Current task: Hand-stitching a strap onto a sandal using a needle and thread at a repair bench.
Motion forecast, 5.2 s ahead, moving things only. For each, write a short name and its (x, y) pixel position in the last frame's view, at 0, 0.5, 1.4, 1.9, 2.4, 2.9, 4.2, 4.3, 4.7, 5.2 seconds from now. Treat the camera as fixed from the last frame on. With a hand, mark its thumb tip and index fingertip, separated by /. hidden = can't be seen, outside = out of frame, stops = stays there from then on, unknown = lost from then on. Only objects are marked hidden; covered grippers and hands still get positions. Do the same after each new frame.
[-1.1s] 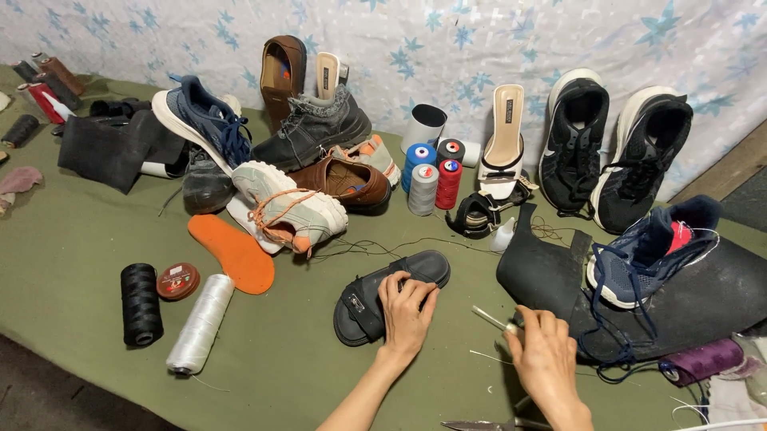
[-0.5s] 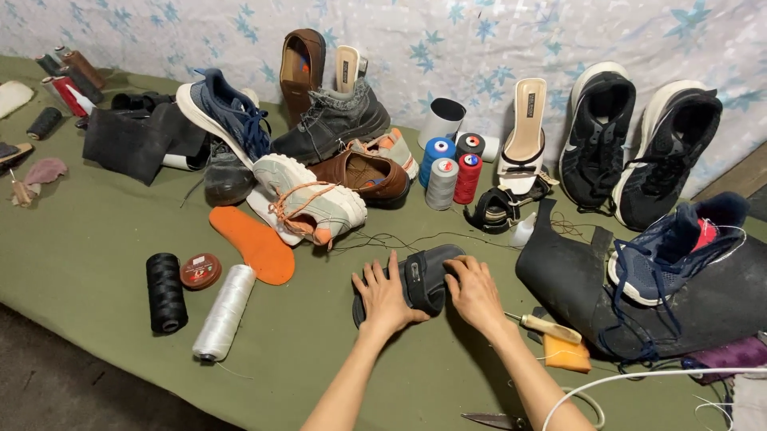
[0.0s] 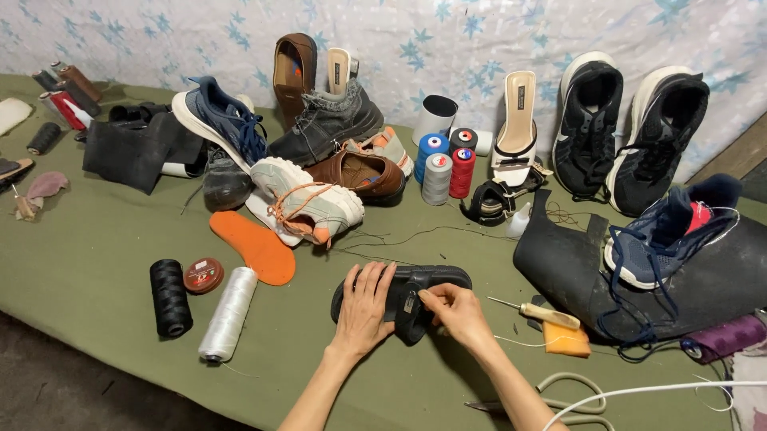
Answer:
black two-strap sandal: (401, 299) (405, 315) (408, 325) (408, 324) (409, 325) stops
black stitching thread: (418, 291) (443, 312) (454, 320) (469, 315) (454, 331) (437, 317) (448, 312) (449, 313) (447, 317) (446, 323)
left hand: (398, 322)/(392, 266) (399, 340)/(395, 284) (411, 303)/(409, 287) (420, 297)/(418, 295) (412, 295)/(418, 297) (420, 288)/(424, 287) (410, 276)/(414, 264) stops
right hand: (422, 294)/(425, 302) (450, 313)/(451, 317) (462, 322)/(459, 328) (482, 314)/(482, 321) (473, 335)/(466, 337) (446, 336)/(451, 341) (519, 317)/(518, 327) (515, 327)/(518, 341) (484, 355)/(499, 369) (474, 363)/(486, 375)

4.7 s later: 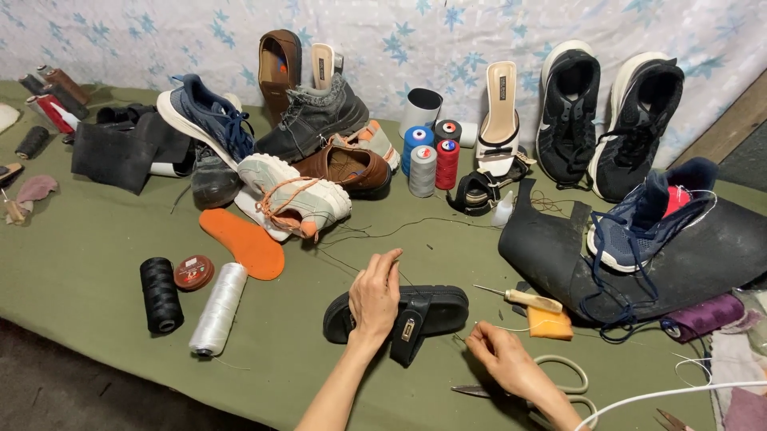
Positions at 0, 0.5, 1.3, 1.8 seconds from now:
black stitching thread: (431, 304) (431, 310) (433, 259) (430, 232)
left hand: (395, 266)/(399, 254) (396, 266)/(401, 254) (445, 225)/(451, 221) (446, 127)/(450, 122)
right hand: (469, 340)/(483, 354) (460, 348)/(472, 360) (453, 342)/(462, 353) (450, 344)/(457, 356)

